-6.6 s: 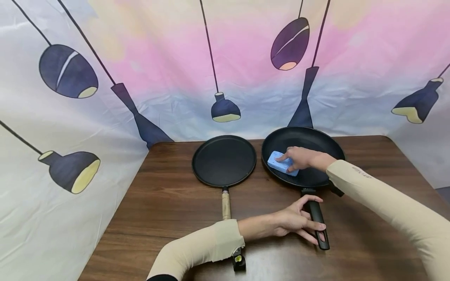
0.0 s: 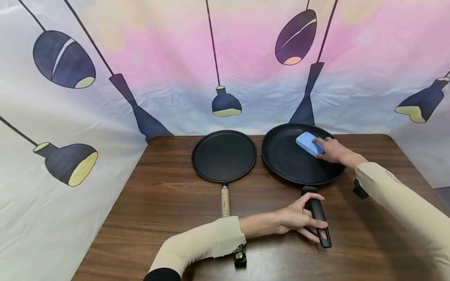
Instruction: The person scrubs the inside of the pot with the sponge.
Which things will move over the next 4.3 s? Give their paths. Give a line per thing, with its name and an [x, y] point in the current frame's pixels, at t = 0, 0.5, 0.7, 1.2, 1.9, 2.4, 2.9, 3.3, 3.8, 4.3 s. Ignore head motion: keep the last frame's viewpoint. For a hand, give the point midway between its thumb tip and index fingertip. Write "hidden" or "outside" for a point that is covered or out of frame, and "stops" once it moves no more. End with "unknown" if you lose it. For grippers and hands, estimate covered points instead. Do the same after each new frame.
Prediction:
blue sponge: [310, 144] [296, 168] [302, 160] [300, 166] [305, 159] [314, 151] [304, 168] [310, 167] [279, 148] [308, 139]
right hand: [310, 150] [298, 173] [303, 164] [301, 169] [306, 164] [312, 158] [307, 171] [310, 172] [276, 153] [305, 140]

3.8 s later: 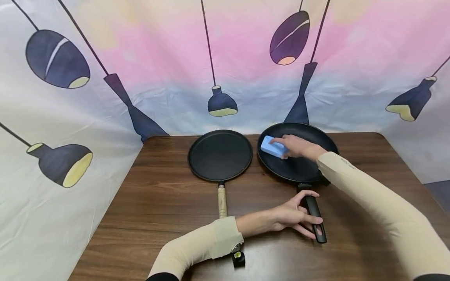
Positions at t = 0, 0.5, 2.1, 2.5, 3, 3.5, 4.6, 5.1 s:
blue sponge: [275, 147] [303, 138] [301, 163] [277, 152] [309, 154] [286, 163] [280, 159] [303, 137]
right hand: [271, 152] [300, 139] [297, 166] [274, 155] [305, 157] [282, 167] [277, 163] [301, 134]

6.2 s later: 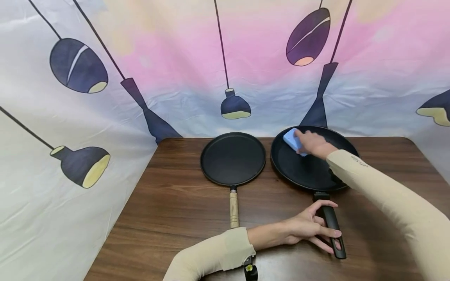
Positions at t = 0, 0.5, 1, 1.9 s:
blue sponge: [295, 141] [328, 168] [296, 169] [327, 164]
right hand: [291, 144] [321, 170] [290, 172] [321, 166]

